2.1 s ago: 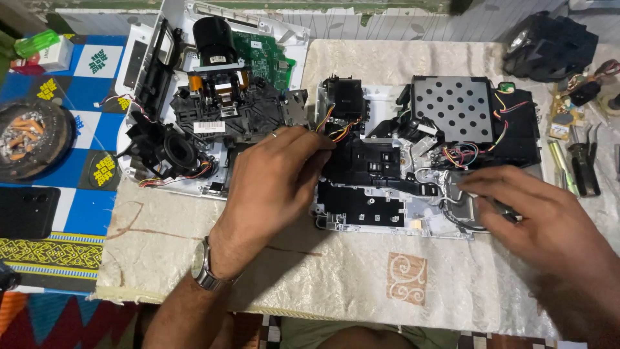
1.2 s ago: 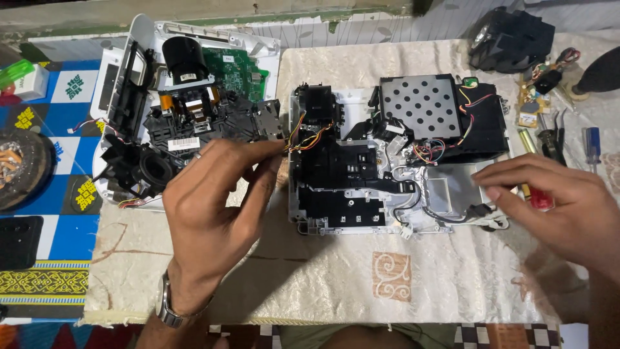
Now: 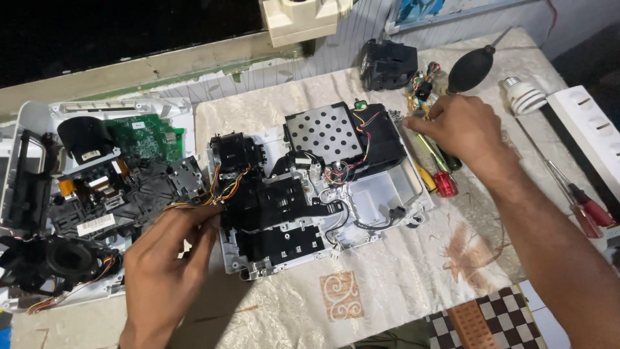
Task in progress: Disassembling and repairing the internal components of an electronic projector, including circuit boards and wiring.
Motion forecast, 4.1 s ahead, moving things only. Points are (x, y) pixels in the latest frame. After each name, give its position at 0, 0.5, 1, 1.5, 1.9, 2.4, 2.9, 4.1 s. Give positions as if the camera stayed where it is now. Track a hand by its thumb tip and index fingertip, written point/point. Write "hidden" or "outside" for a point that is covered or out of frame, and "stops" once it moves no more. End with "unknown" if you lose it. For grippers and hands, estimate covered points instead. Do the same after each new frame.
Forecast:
small yellow circuit board with power socket: (419, 95) (421, 94) (433, 92) (446, 109) (430, 105) (291, 201) (259, 229) (254, 241)
left hand: (213, 221)/(218, 210) (219, 230)/(222, 217) (220, 229)/(222, 218) (223, 227)/(226, 216) (227, 230)/(230, 219) (244, 254)/(218, 198) (222, 250)/(244, 235) (216, 252)/(222, 218)
right hand: (403, 120)/(432, 123) (411, 113)/(436, 113) (441, 104)/(444, 110) (480, 121)/(471, 120) (438, 149)/(441, 138) (338, 209)/(342, 193) (300, 232)/(298, 214) (307, 242)/(303, 223)

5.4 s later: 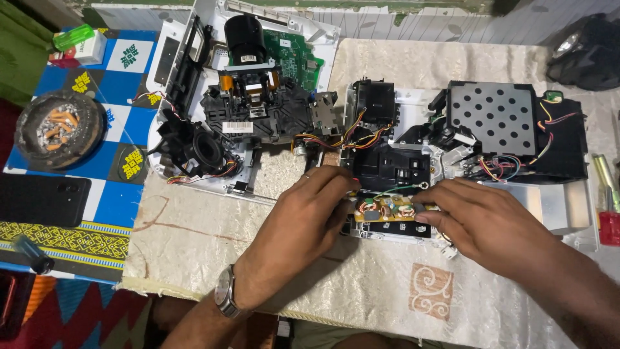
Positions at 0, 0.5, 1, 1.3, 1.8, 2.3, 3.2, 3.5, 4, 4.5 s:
cable with white plug: (449, 250) (449, 250) (449, 250) (449, 250) (449, 250) (449, 250) (458, 221) (439, 220) (435, 225) (432, 224)
left hand: (346, 205)/(355, 189) (344, 206)/(352, 172) (347, 203)/(348, 172) (347, 200)/(348, 171) (349, 199)/(348, 174) (349, 200)/(344, 176) (346, 207)/(345, 176) (346, 211)/(346, 175) (345, 207)/(345, 175) (334, 206)/(344, 158)
right hand: (421, 222)/(418, 203) (417, 221)/(415, 208) (418, 231)/(413, 211) (418, 228)/(416, 207) (416, 226)/(413, 209) (436, 227)/(430, 214) (464, 226)/(455, 217) (430, 234)/(423, 214) (421, 233)/(425, 218) (417, 235)/(426, 216)

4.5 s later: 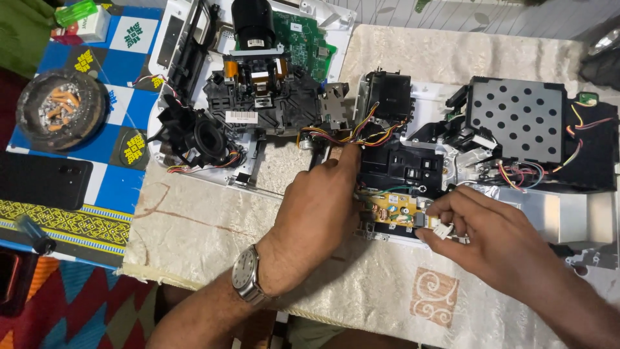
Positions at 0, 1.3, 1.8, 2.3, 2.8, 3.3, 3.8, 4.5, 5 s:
small yellow circuit board with power socket: (389, 208) (381, 207) (378, 207) stops
left hand: (340, 205)/(352, 155) (358, 251)/(362, 219) (344, 248)/(342, 238) (349, 236)/(325, 198) (353, 239)/(342, 200) (353, 240)/(342, 199) (359, 229)/(342, 197) (358, 222)/(352, 199) (362, 264)/(366, 241)
right hand: (424, 239)/(436, 219) (402, 227)/(405, 207) (393, 228)/(407, 211) (373, 223)/(392, 209) (378, 223)/(393, 210) (375, 220)/(392, 210) (373, 224)/(382, 205) (379, 220)/(384, 209) (379, 225)/(385, 208)

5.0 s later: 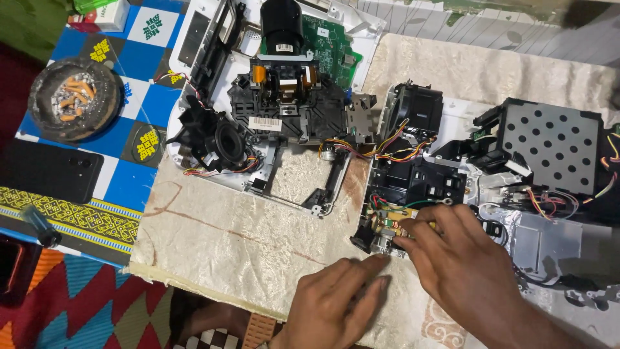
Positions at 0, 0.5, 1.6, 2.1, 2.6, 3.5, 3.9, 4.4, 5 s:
small yellow circuit board with power socket: (392, 222) (390, 223) (390, 220) (437, 229) (431, 233) (434, 236) stops
cable with white plug: hidden hidden hidden (471, 266) (471, 266) (471, 266) (471, 266) (471, 266) (464, 252)
left hand: (381, 282)/(386, 259) (375, 270)/(373, 261) (376, 264)/(381, 245) (437, 286)/(443, 258) (417, 254)/(421, 213) (394, 259)/(420, 208) (395, 259)/(422, 206) (402, 261)/(426, 206) (400, 239)/(421, 205)
right hand: (396, 241)/(404, 224) (397, 243)/(406, 229) (396, 247)/(403, 219) (477, 239)/(467, 227) (442, 258)/(446, 244) (459, 246)/(437, 232) (465, 246)/(449, 232) (469, 257)/(466, 263) (455, 262)/(447, 235)

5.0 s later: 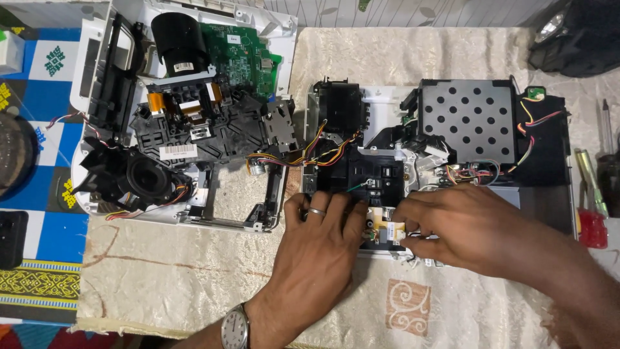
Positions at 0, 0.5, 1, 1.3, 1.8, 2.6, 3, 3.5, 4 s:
cable with white plug: (415, 237) (410, 237) (422, 256) stops
left hand: (346, 239)/(361, 201) (345, 242)/(360, 201) (353, 247)/(359, 216) (369, 242)/(362, 203) (358, 237)/(363, 216) (369, 253)/(373, 215) (366, 248)/(377, 214) (364, 248)/(370, 209) (358, 249)/(369, 209)
right hand: (408, 248)/(398, 221) (407, 250)/(402, 229) (400, 230)/(383, 209) (392, 211)/(386, 196) (393, 214)/(391, 196) (599, 175)/(577, 162) outside outside outside

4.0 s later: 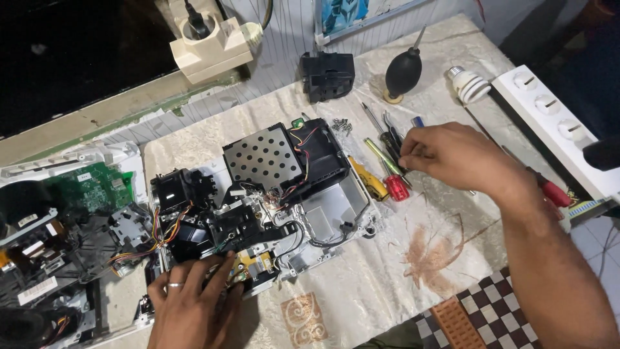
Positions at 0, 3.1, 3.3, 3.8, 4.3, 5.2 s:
small yellow circuit board with power socket: (250, 267) (189, 282) (222, 274) (236, 266) stops
black tweezers: (394, 136) (299, 214) (263, 221) (247, 233) (233, 234) (253, 242)
left hand: (240, 290)/(232, 253) (157, 324)/(162, 282) (214, 305)/(206, 262) (229, 295)/(220, 261) (225, 295)/(219, 261) (228, 293)/(222, 284)
right hand: (404, 163)/(405, 159) (328, 236)/(302, 212) (272, 228)/(266, 212) (250, 245)/(245, 236) (239, 242)/(234, 237) (269, 256)/(246, 263)

